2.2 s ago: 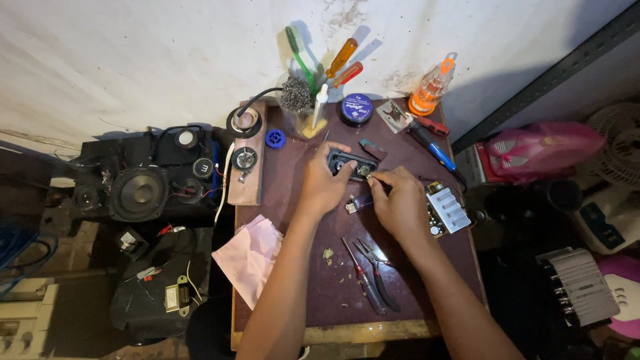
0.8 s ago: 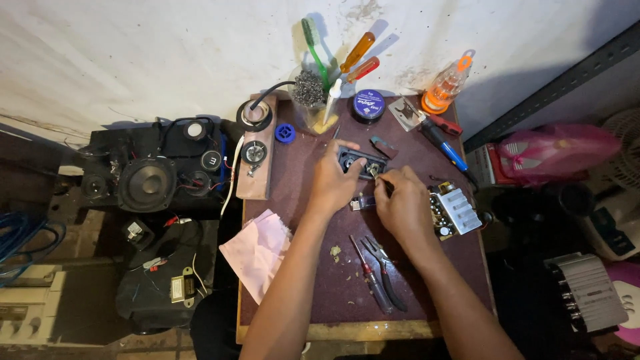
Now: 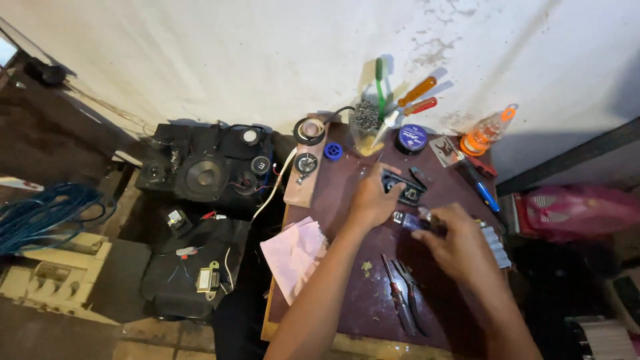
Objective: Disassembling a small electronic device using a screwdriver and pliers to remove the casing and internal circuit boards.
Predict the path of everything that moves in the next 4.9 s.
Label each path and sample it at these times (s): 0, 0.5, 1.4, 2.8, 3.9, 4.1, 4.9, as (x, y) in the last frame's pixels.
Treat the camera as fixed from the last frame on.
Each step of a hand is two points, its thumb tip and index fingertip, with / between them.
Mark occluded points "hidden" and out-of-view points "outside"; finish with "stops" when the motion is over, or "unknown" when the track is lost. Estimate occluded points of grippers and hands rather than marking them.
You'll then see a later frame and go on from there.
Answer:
metal utility knife: (433, 220) (366, 197) (420, 202) (417, 201) (423, 207) (420, 206) (417, 202)
purple lighter: (412, 222) (314, 230) (325, 220) stops
right hand: (416, 236)/(425, 219) (323, 217)/(321, 221) (419, 205)/(422, 200) (416, 207)/(418, 203) stops

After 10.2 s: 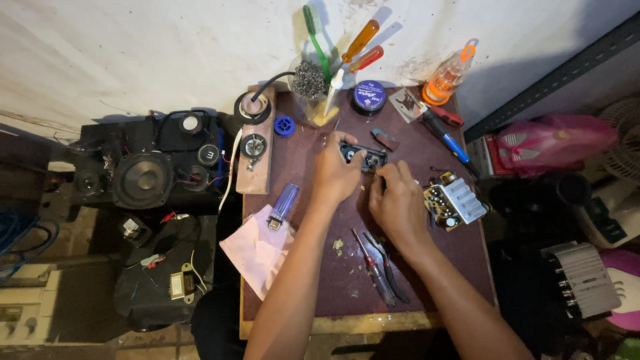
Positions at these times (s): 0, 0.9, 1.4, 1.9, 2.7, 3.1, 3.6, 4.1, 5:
black rectangular device casing: (364, 157) (363, 150) (360, 146) (357, 146) (375, 154) (384, 159) (397, 166) stops
metal utility knife: (379, 173) (394, 167) (387, 171) (383, 171) (389, 195) stops
left hand: (364, 157)/(355, 147) (361, 150)/(357, 136) (360, 152)/(344, 134) (357, 154)/(342, 134) (379, 157)/(360, 148) (386, 164)/(374, 156) (396, 175)/(389, 165) (392, 174)/(388, 169) (392, 172)/(389, 166)
right hand: (379, 179)/(378, 178) (395, 169)/(393, 163) (386, 174)/(386, 166) (383, 177)/(385, 164) (384, 166)/(392, 163) (392, 165)/(399, 165) (408, 167)/(409, 164) (403, 168)/(401, 164) (405, 167)/(402, 169)

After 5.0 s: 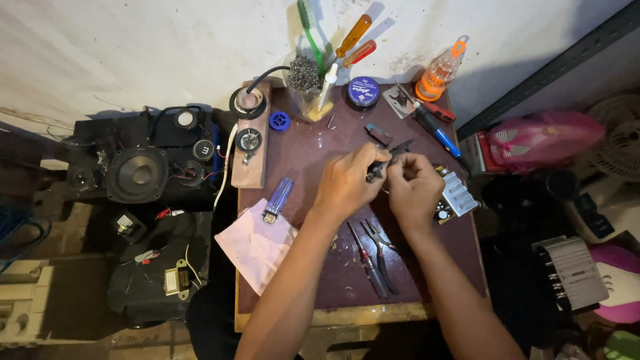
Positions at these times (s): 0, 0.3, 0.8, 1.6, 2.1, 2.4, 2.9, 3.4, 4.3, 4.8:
black rectangular device casing: (389, 160) (362, 143) (363, 140) (345, 185) (347, 189) (346, 186) (346, 186) (352, 182) stops
red and clear screwdriver: (367, 260) (367, 260) (352, 253) (381, 212) (371, 203) (373, 206) (373, 206) (378, 198) (382, 201) (375, 200)
left hand: (386, 165)/(382, 159) (360, 142)/(355, 130) (359, 136)/(353, 126) (342, 181)/(344, 174) (345, 186)/(349, 180) (344, 184)/(347, 179) (340, 185)/(345, 178) (347, 183)/(349, 175) (356, 184)/(356, 175) (354, 186)/(355, 178)
right hand: (399, 161)/(396, 163) (396, 183)/(394, 185) (353, 265)/(363, 264) (380, 211)/(372, 206) (379, 202)/(369, 208) (375, 204)/(365, 204) (370, 206)/(363, 202) (378, 201)/(373, 189) (366, 190)/(368, 188) (362, 192)/(364, 190)

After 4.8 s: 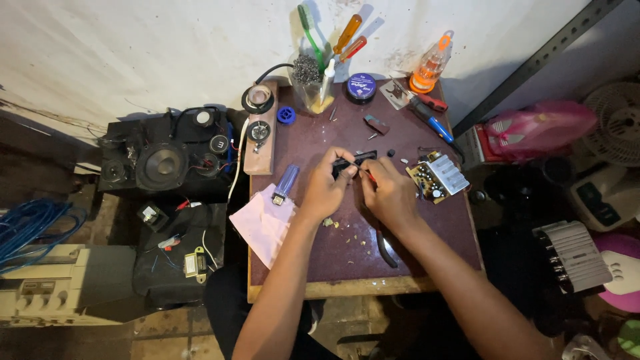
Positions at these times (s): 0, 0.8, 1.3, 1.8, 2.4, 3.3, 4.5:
left hand: (352, 167)/(352, 160) (352, 169)/(354, 159) (353, 167)/(353, 153) (352, 165)/(349, 155) (354, 168)/(352, 159) (353, 165)/(349, 158) (348, 160)/(331, 128)
right hand: (360, 174)/(362, 171) (363, 172)/(363, 166) (363, 169)/(364, 168) (364, 164)/(365, 160) (367, 169)/(367, 163) (363, 161)/(369, 161) (367, 170)/(368, 169)

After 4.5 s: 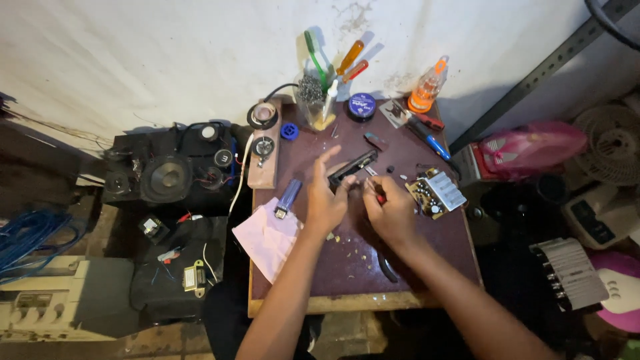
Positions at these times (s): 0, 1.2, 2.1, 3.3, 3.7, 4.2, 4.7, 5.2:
black rectangular device casing: (353, 169) (353, 166) (361, 172) (364, 168) (359, 165) (346, 163) (327, 179) (335, 175)
red and clear screwdriver: (381, 199) (359, 224) stops
left hand: (351, 175)/(335, 144) (358, 184)/(353, 154) (364, 184)/(365, 158) (360, 182)/(365, 159) (341, 168)/(350, 157) (337, 173)/(335, 149) (317, 165)/(334, 147) (314, 158)/(342, 151)
right hand: (368, 185)/(369, 184) (361, 171)/(365, 163) (370, 168)/(372, 169) (378, 169)/(374, 167) (373, 176)/(372, 177) (375, 194)/(375, 188) (373, 187)/(381, 181) (369, 184)/(368, 174)

